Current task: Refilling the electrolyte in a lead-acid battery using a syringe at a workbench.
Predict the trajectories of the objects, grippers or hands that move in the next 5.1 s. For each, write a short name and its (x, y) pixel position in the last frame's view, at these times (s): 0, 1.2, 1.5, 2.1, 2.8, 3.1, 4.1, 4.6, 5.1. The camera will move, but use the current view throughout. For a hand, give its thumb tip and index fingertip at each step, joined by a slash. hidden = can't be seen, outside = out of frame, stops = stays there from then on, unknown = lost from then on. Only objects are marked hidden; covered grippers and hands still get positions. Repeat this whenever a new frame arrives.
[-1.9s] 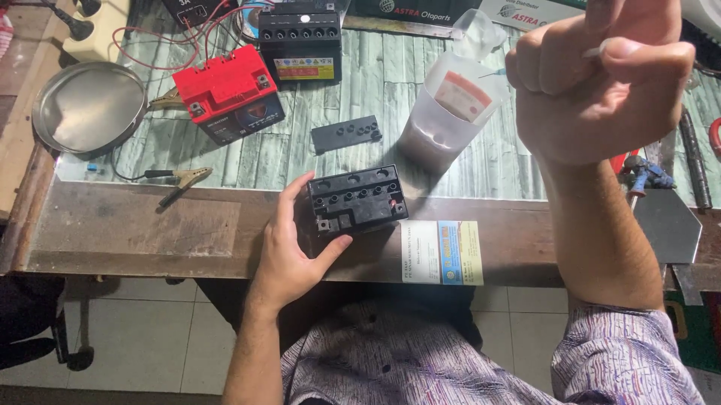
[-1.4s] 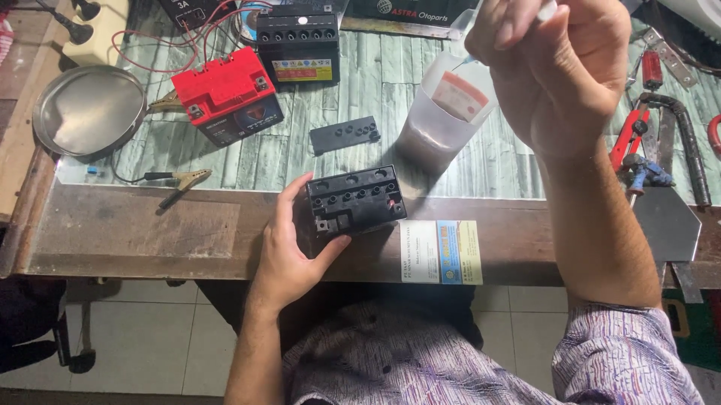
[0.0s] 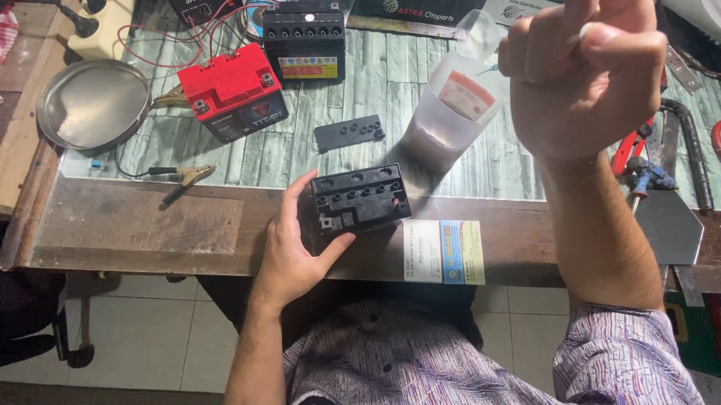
thin clear syringe with white plunger: (539, 54) (335, 162) (325, 167) (314, 177) (318, 177) (325, 179) (339, 174) (326, 178) (326, 178)
left hand: (352, 236)/(312, 173) (344, 240)/(305, 178) (343, 241)/(302, 177) (342, 245)/(297, 177) (307, 161)/(307, 163) (306, 151)/(319, 156) (328, 155)/(329, 151) (321, 157)/(323, 153) (314, 161)/(322, 163)
right hand: (590, 40)/(576, 31) (347, 150)/(340, 155) (335, 155)/(331, 161) (319, 171)/(315, 177) (323, 180)/(319, 160) (322, 181)/(327, 186) (328, 171)/(350, 190) (344, 171)/(321, 175) (336, 177)/(329, 163)

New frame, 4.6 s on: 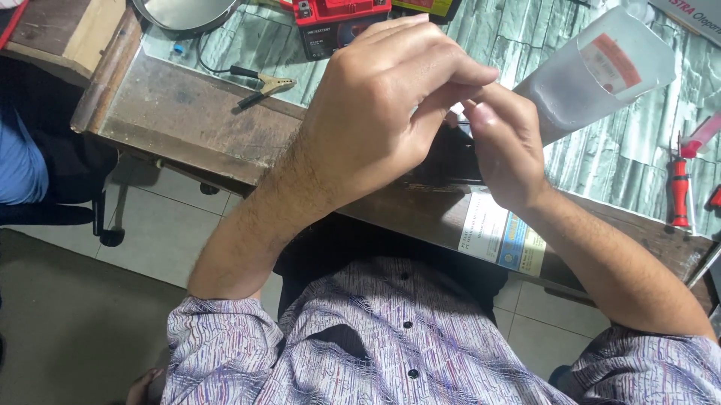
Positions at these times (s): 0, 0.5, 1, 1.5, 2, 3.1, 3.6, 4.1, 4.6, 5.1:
thin clear syringe with white plunger: (460, 109) (456, 110) (463, 110) hidden hidden (475, 103) (479, 107) hidden hidden hidden
left hand: (475, 80)/(489, 73) (460, 85)/(476, 86) (458, 84)/(485, 80) (454, 91)/(493, 88) (468, 82)/(525, 57) (531, 50)/(539, 48) (522, 62)/(545, 67) (524, 65)/(537, 59) (535, 72)/(541, 57) (513, 78)/(539, 66)
right hand: (479, 108)/(439, 108) (460, 114)/(454, 97) (466, 113)/(461, 102) (464, 116)/(459, 89) (468, 118)/(460, 112) (465, 123)/(463, 111) (468, 122)/(467, 110) (465, 120)/(459, 93) (465, 123)/(465, 112) (466, 121)/(460, 98)

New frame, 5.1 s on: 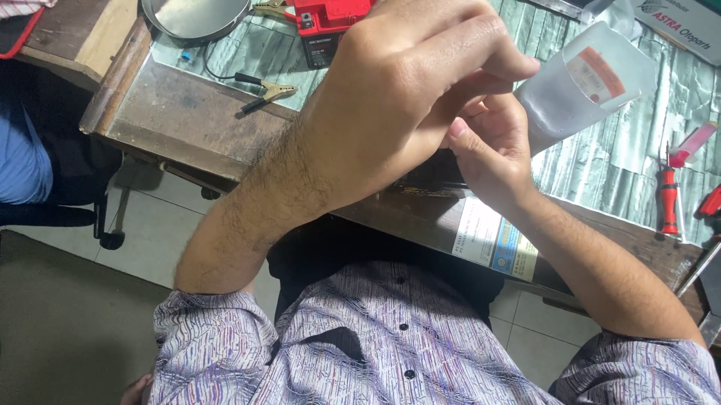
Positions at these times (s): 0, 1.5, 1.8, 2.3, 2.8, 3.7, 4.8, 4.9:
thin clear syringe with white plunger: hidden (559, 93) outside outside outside outside outside outside
left hand: (495, 83)/(515, 71) (402, 152)/(383, 94) (396, 139)/(383, 89) (402, 138)/(392, 92) (401, 140)/(393, 96) (583, 93)/(613, 35) outside outside
right hand: (457, 126)/(452, 104) (522, 106)/(526, 97) outside unknown

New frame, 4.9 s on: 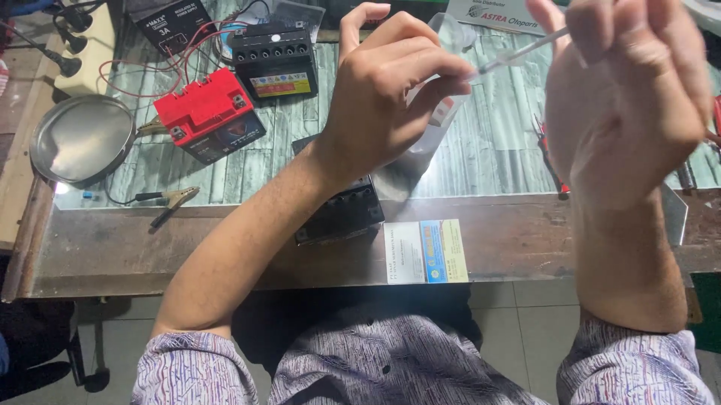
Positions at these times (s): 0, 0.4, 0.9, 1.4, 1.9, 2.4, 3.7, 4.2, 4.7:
thin clear syringe with white plunger: (496, 65) (490, 77) (492, 87) (489, 105) (497, 104) (506, 118) (501, 138) (495, 134) (471, 124)
left hand: (473, 77)/(465, 83) (475, 85)/(465, 91) (466, 85)/(457, 92) (467, 99)/(461, 102) (479, 91)/(468, 105) (472, 103)/(467, 111) (478, 113)/(485, 127) (460, 98)/(463, 115) (443, 126)/(447, 129)
right hand: (603, 32)/(591, 68) (550, 61)/(530, 106) (605, 94)/(588, 133) (608, 110)/(580, 158) (575, 100)/(556, 143) (638, 146)/(625, 176) (552, 161)/(535, 202) (608, 186)/(595, 218) (497, 187)/(486, 103)

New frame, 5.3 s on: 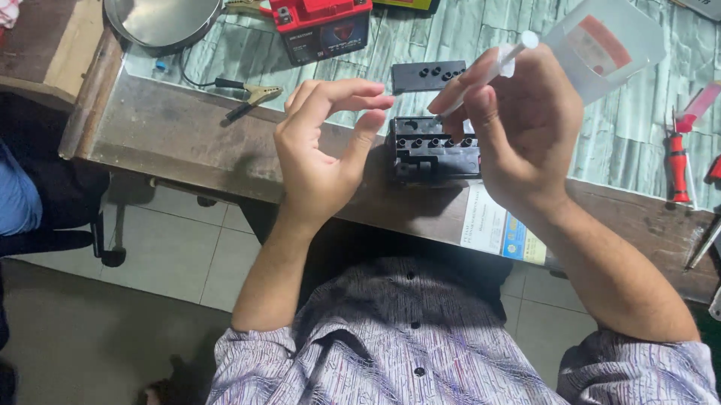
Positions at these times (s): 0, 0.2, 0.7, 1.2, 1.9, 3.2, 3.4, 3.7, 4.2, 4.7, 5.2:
thin clear syringe with white plunger: (484, 78) (451, 86) (432, 98) (432, 109) (442, 111) (457, 95) (479, 79) (454, 106) (453, 101) (448, 109) (452, 109)
left hand: (386, 109)/(383, 93) (359, 117)/(358, 109) (403, 110)/(401, 72) (445, 87)/(450, 72) (456, 84)/(470, 76) (486, 50)/(496, 59) (527, 50)/(514, 24) (498, 48)/(501, 40) (468, 60)/(502, 61) (474, 53)/(506, 49) (477, 81)/(488, 83)
right hand: (477, 91)/(475, 93) (446, 96)/(444, 94) (427, 102)/(430, 100) (417, 112)/(424, 113) (440, 120)/(427, 117) (445, 127)/(462, 142) (441, 131)/(445, 141) (443, 124)/(455, 143) (444, 127)/(459, 145) (447, 122)/(462, 147) (447, 122)/(460, 147)

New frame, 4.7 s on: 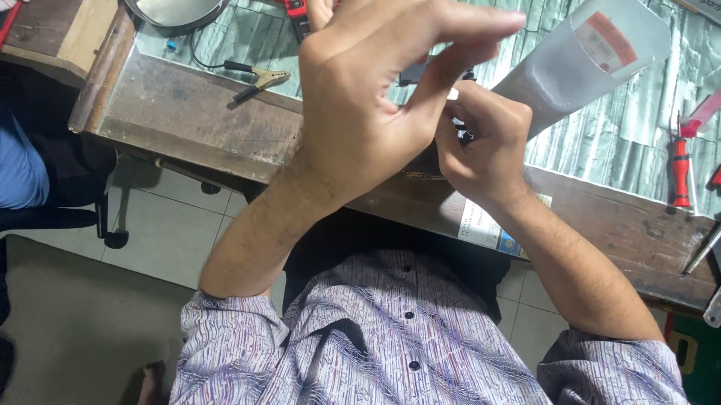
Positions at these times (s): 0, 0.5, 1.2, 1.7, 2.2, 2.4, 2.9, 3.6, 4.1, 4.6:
left hand: (480, 33)/(511, 25) (482, 63)/(492, 63) (475, 36)/(508, 37) (463, 63)/(481, 61) (460, 71)/(476, 69) (462, 74)/(475, 69) (466, 75)/(479, 67) (462, 69)/(481, 61) (475, 67)/(477, 73) (502, 24)/(528, 14)
right hand: (452, 110)/(466, 135) (453, 111)/(464, 135) (449, 117)/(474, 134) (463, 94)/(437, 66) (461, 91)/(430, 76) (453, 96)/(436, 75) (459, 95)/(433, 69) (457, 91)/(428, 68) (450, 96)/(455, 89) (454, 100)/(447, 88)

